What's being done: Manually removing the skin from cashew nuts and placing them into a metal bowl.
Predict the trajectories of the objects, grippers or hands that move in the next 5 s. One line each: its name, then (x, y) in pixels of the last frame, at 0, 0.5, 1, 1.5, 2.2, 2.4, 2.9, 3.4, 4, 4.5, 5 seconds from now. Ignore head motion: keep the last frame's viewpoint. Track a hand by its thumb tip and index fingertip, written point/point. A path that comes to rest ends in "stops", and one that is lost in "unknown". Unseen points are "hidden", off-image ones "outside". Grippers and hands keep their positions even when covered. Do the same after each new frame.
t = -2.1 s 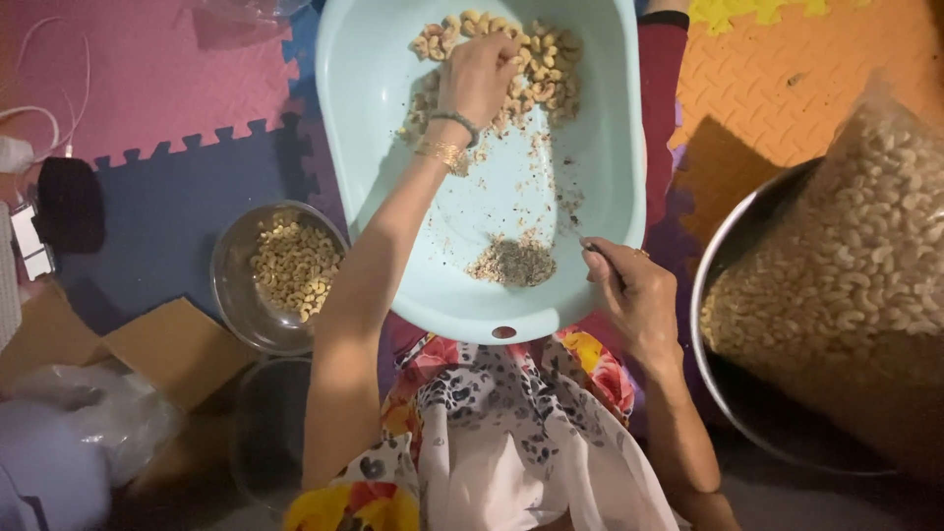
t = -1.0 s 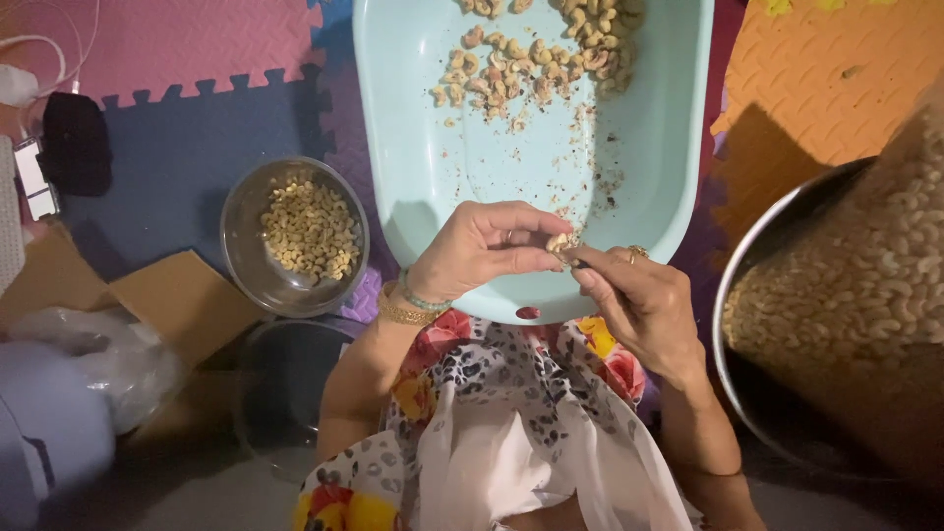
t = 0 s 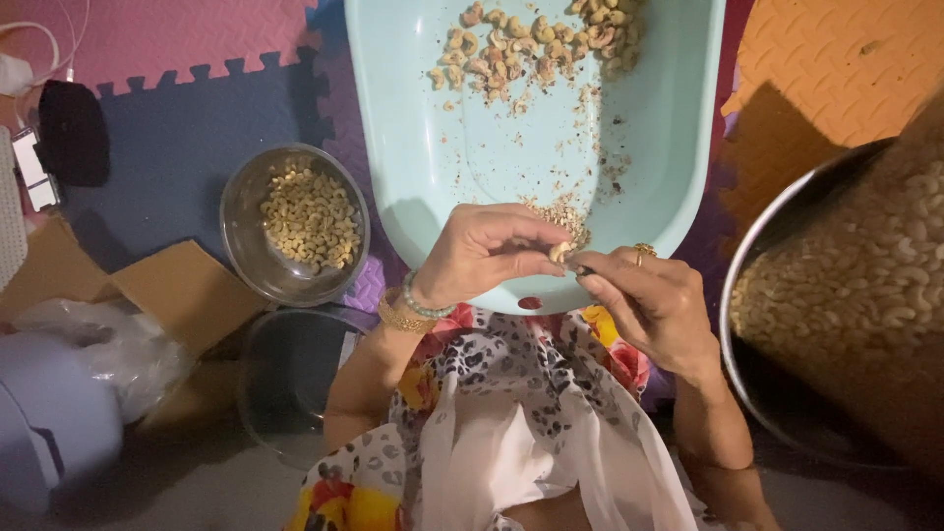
small black-handled knife: (581, 268) (579, 269) (564, 262) (570, 269) (569, 267) (568, 270) (563, 270) (558, 260) (582, 248) (562, 256) (557, 253)
cashew nut: (561, 252) (560, 253) (549, 252) (545, 249) (544, 250) (547, 254) (544, 258) (542, 250) (532, 235) (537, 242) (537, 243)
left hand: (547, 268)/(560, 237) (551, 270)/(566, 242) (543, 268)/(553, 238) (538, 263)/(546, 232) (538, 265)/(545, 237) (541, 265)/(550, 237) (537, 272)/(545, 244) (538, 266)/(541, 239) (526, 245)/(535, 220) (526, 249)/(542, 225) (525, 253)/(541, 225)
right hand: (594, 279)/(575, 261) (593, 277)/(573, 264) (579, 262)/(568, 244) (582, 277)/(563, 262) (579, 274)/(565, 263) (579, 278)/(560, 265) (569, 274)/(560, 260) (575, 261)/(565, 249) (586, 256)/(571, 240) (569, 265)/(557, 250) (570, 256)/(562, 243)

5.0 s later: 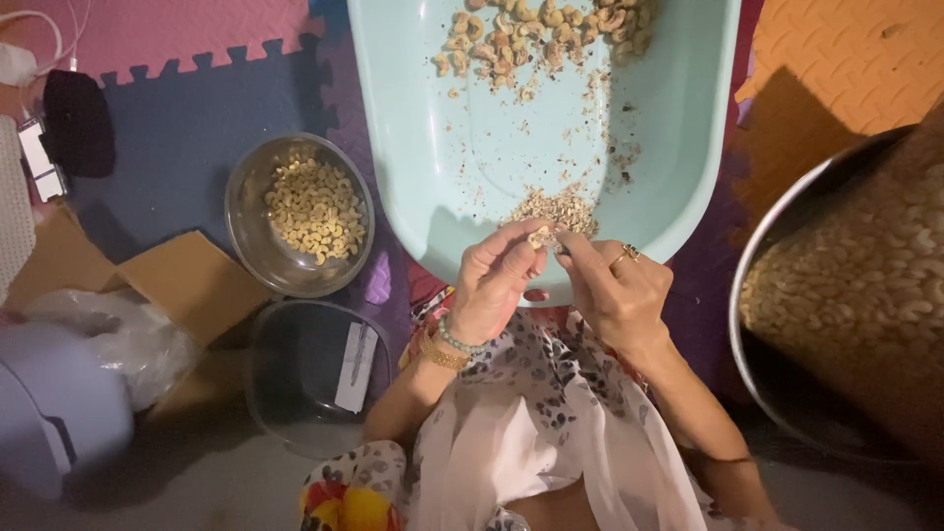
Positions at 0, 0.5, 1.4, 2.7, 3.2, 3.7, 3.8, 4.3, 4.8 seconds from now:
small black-handled knife: (561, 248) (567, 249) (571, 258) (626, 228) (627, 225) (609, 160) (600, 156) (605, 188) (579, 220)
cashew nut: hidden hidden hidden hidden hidden (560, 148) (558, 159) (558, 193) (554, 197)
left hand: (528, 247)/(544, 219) (529, 249)/(540, 221) (529, 255)/(531, 234) (464, 81)/(464, 73) (531, 10)/outside (559, 155)/(557, 140) (553, 168)/(559, 153) (543, 203)/(552, 184) (542, 205)/(544, 193)
right hand: (573, 251)/(566, 238) (572, 253)/(563, 241) (565, 266)/(560, 252) (599, 229)/(587, 218) (602, 232)/(590, 216) (585, 176)/(594, 140) (577, 170)/(581, 138) (581, 195)/(576, 179) (582, 228)/(570, 212)

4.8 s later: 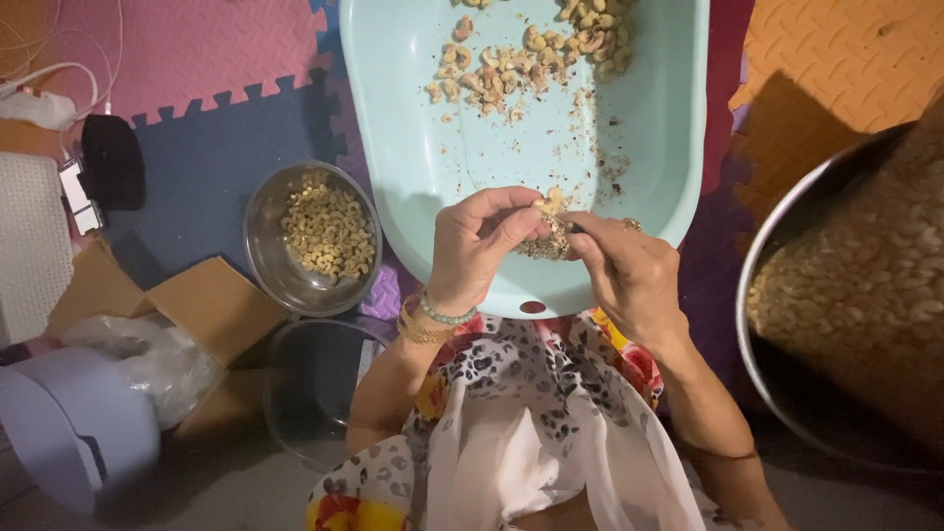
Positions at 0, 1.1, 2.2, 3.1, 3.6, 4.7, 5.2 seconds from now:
small black-handled knife: (574, 227) (577, 213) (597, 238) (565, 241) (567, 245) (569, 240) (568, 259)
cashew nut: (549, 205) (542, 209) (552, 238) (538, 235) (536, 233) (541, 247) (543, 244)
left hand: (536, 214)/(539, 202) (526, 219)/(528, 204) (541, 257)/(539, 228) (539, 252)/(531, 223) (534, 256)/(526, 222) (524, 257)/(537, 238) (525, 258)/(537, 233)
right hand: (577, 234)/(565, 219) (587, 216)/(582, 200) (572, 242)/(564, 224) (573, 243)/(567, 229) (571, 250)/(559, 241) (564, 244)/(552, 232) (571, 263)/(556, 250)

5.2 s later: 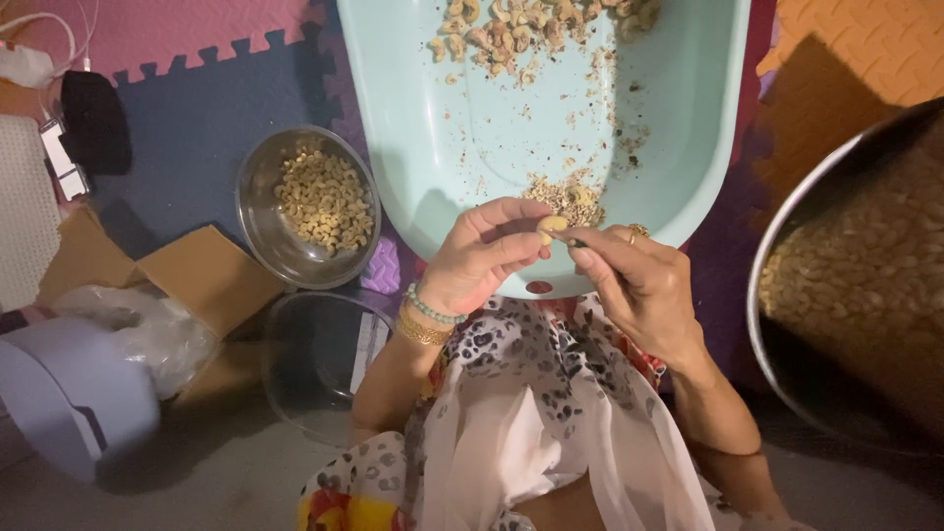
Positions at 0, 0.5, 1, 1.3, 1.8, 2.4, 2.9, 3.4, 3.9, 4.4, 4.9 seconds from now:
small black-handled knife: (577, 243) (571, 240) (585, 235) (578, 232) (575, 228) (567, 233) (579, 235) (569, 234) (559, 223) (600, 215) (689, 189)
cashew nut: (550, 226) (550, 222) (536, 216) (541, 220) (539, 219) (540, 227) (542, 221) (543, 216) (533, 217) (529, 212) (480, 203)
left hand: (531, 241)/(544, 214) (535, 240)/(541, 216) (523, 224)/(535, 201) (524, 223)/(539, 203) (521, 223)/(534, 205) (522, 235)/(536, 213) (524, 227)/(540, 206) (529, 224)/(538, 202) (521, 220)/(529, 201) (521, 214)/(532, 197) (482, 229)/(480, 199)
right hand: (581, 248)/(565, 234) (576, 244)/(566, 231) (590, 239)/(570, 222) (583, 237)/(571, 219) (579, 236)/(570, 217) (579, 240)/(550, 235) (588, 241)/(571, 222) (575, 240)/(567, 224) (577, 221)/(569, 208) (602, 219)/(588, 200) (646, 195)/(649, 170)

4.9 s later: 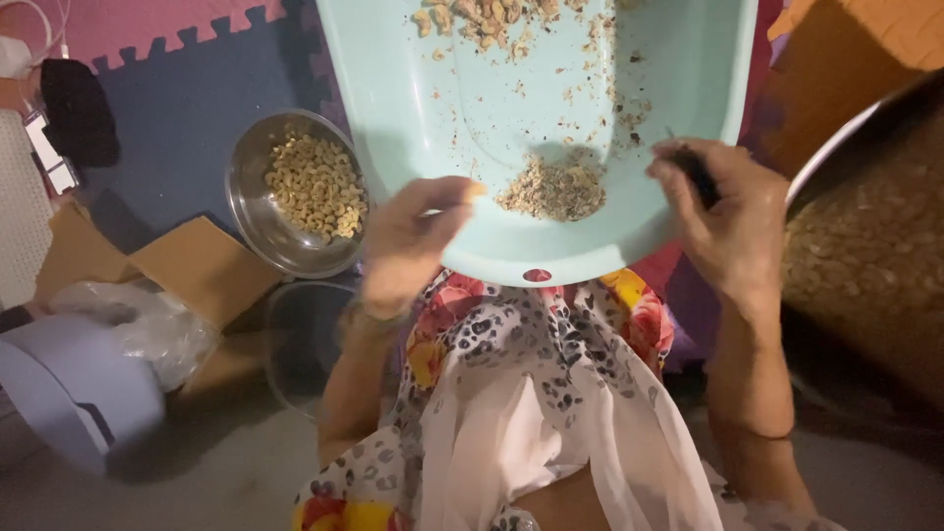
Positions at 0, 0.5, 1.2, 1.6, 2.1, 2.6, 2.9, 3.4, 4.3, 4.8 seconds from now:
small black-handled knife: (693, 170) (651, 183) (596, 162) (602, 179) (618, 143) (611, 166) (627, 172) (587, 212) (573, 212) (573, 212)
cashew nut: hidden hidden hidden hidden (528, 91) (557, 161) (562, 176) (556, 190) (548, 198) (540, 200)
left hand: (478, 218)/(473, 187) (295, 226)/(268, 205) (539, 194)/(533, 162) (537, 183)/(532, 159) (529, 109)/(533, 84) (546, 171)/(558, 155) (547, 190)/(563, 162) (544, 208)/(556, 172) (545, 220)/(546, 182) (545, 223)/(540, 182)
right hand: (648, 178)/(650, 151) (583, 176)/(571, 175) (547, 180)/(552, 164) (552, 194)/(554, 166) (609, 160)/(577, 127) (577, 162)/(573, 146) (591, 180)/(584, 149) (597, 220)/(581, 200) (598, 211)/(584, 194) (585, 216)/(575, 197)

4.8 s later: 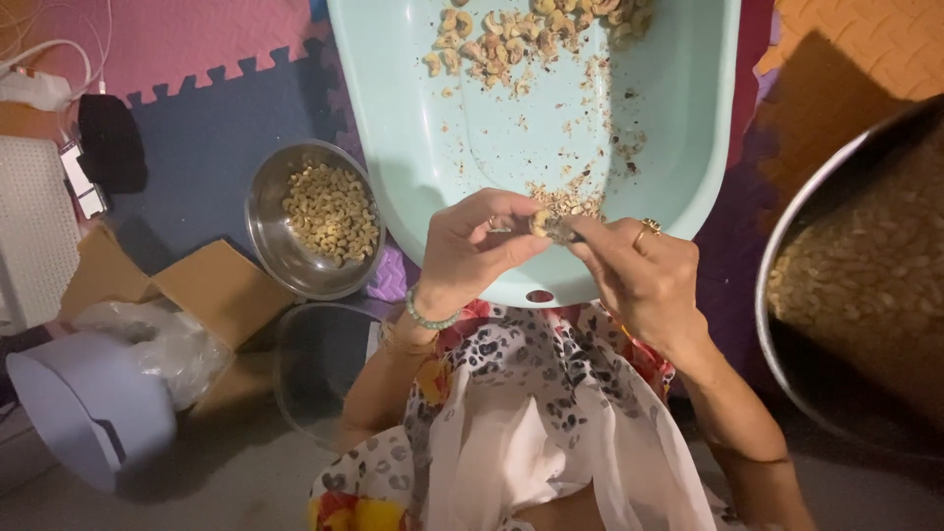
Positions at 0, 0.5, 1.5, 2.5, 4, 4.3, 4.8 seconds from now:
small black-handled knife: (571, 235) (566, 240) (573, 240) (558, 234) (582, 237) (583, 242) (600, 243)
cashew nut: (540, 223) (538, 227) (530, 221) (532, 221) (537, 229) (554, 238) (558, 232)
left hand: (544, 244)/(539, 206) (541, 249)/(539, 212) (526, 237)/(533, 208) (530, 236)/(528, 215) (520, 246)/(536, 224) (538, 248)/(551, 211) (540, 240)/(550, 224)

